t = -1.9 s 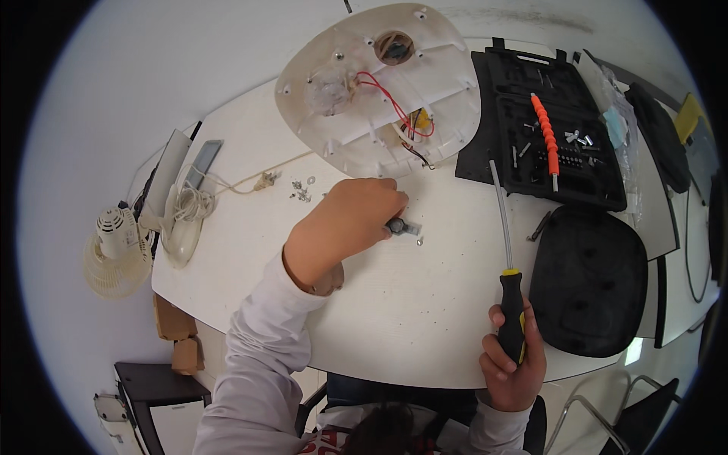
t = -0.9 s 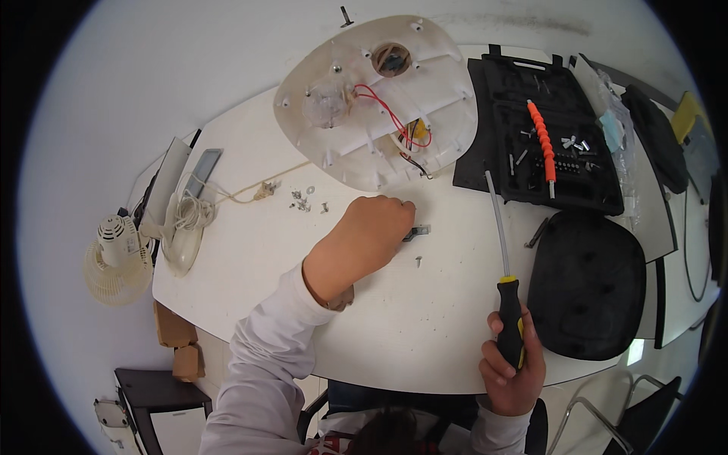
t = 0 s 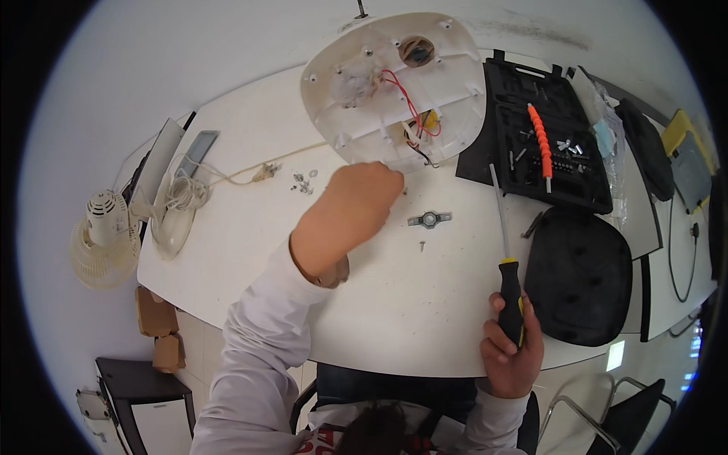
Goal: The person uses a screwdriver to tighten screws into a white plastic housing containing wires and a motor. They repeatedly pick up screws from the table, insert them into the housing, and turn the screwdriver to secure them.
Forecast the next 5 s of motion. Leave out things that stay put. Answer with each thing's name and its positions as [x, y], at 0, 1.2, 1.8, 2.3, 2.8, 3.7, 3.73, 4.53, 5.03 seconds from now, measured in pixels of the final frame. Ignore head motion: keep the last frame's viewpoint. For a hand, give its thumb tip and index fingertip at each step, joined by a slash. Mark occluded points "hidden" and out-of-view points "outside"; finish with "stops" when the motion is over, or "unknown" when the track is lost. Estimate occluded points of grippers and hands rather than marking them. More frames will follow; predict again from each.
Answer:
black and yellow screwdriver: [508, 264] [519, 258] [457, 303] [441, 312] [438, 312] [429, 309] [431, 307] [525, 254] [504, 247]
white plastic housing with wires: [395, 93] [395, 93] [395, 93] [395, 93] [395, 93] [395, 93] [395, 93] [395, 93] [409, 94]
small silver screw: hidden hidden [314, 216] [320, 233] [319, 234] [323, 245] [339, 233] [457, 76] [418, 77]
left hand: [380, 209]/[384, 193] [335, 234]/[336, 223] [306, 223]/[314, 217] [313, 238]/[314, 231] [316, 242]/[316, 234] [320, 253]/[326, 235] [320, 252]/[327, 230] [333, 119]/[301, 65] [387, 90]/[369, 33]
right hand: [529, 305]/[513, 281] [542, 298]/[518, 299] [463, 340]/[476, 316] [448, 344]/[455, 322] [449, 343]/[452, 324] [444, 339]/[446, 317] [447, 339]/[449, 317] [511, 328]/[545, 313] [502, 332]/[545, 317]

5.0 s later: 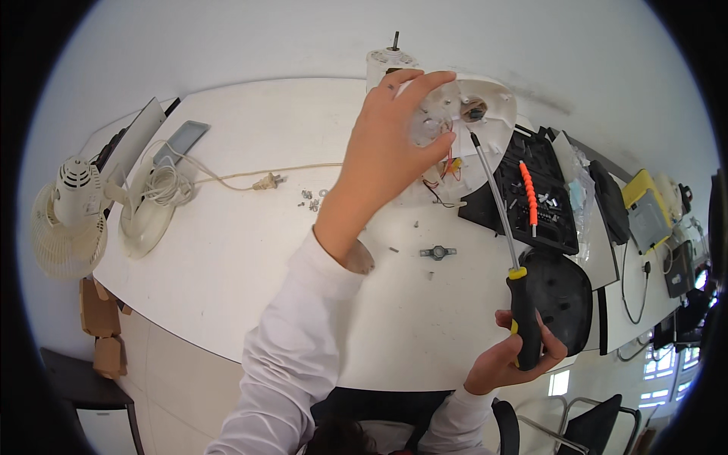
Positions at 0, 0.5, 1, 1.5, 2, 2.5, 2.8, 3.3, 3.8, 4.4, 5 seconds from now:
black and yellow screwdriver: [518, 275] [506, 259] [501, 255] [501, 254] [500, 252] [497, 250] [493, 250] [505, 246] [528, 233] [527, 226] [536, 224]
small silver screw: [469, 130] [456, 128] [453, 127] [451, 126] [450, 126] [452, 125] [449, 125] hidden hidden hidden hidden
right hand: [521, 338]/[545, 326] [503, 321]/[535, 315] [496, 318]/[534, 314] [496, 317]/[532, 313] [497, 317]/[532, 310] [485, 318]/[530, 305] [484, 318]/[531, 304] [489, 320]/[536, 291] [547, 303]/[573, 277] [553, 300]/[581, 275] [562, 296]/[587, 265]

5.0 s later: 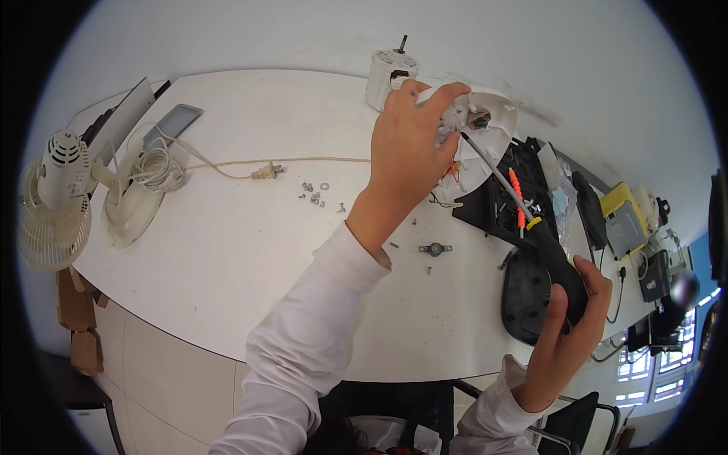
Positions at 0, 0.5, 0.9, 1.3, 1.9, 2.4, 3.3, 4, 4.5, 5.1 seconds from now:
black and yellow screwdriver: [535, 225] [528, 229] [522, 233] [525, 231] [519, 232] [528, 228] [514, 234] [508, 235] [516, 233] [517, 235]
right hand: [557, 287]/[578, 261] [547, 294]/[566, 268] [536, 295]/[558, 273] [545, 286]/[563, 263] [530, 298]/[563, 268] [554, 286]/[569, 262] [513, 312]/[551, 267] [513, 297]/[536, 269] [528, 288]/[541, 268] [524, 287]/[543, 269]

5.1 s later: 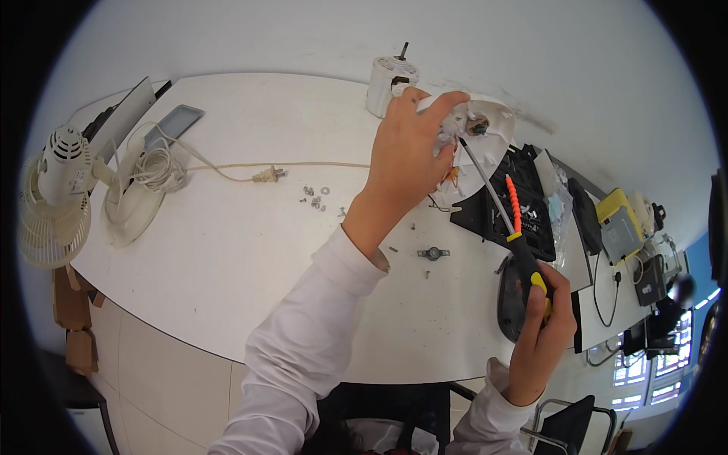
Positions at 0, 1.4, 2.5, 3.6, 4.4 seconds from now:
black and yellow screwdriver: [514, 239] [492, 260] [486, 255] stops
left hand: [446, 144]/[464, 99] [425, 149]/[446, 92] stops
right hand: [521, 289]/[539, 272] [501, 304]/[515, 275] [497, 298]/[510, 270] [489, 301]/[506, 272] [488, 297]/[504, 271]

